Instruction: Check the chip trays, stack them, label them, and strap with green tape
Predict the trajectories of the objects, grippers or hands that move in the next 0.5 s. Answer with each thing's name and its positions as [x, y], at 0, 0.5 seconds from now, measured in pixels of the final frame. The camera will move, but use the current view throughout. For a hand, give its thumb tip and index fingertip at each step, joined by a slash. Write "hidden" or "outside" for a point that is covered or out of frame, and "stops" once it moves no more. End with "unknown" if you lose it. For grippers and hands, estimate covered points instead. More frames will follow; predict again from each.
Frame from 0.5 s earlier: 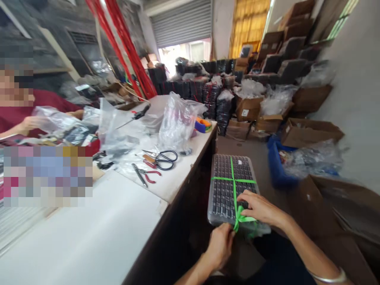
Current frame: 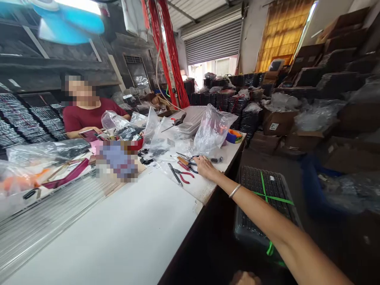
black-handled scissors: [191, 161] [292, 223]
right hand: [197, 165]/[193, 162] [285, 237]/[289, 215]

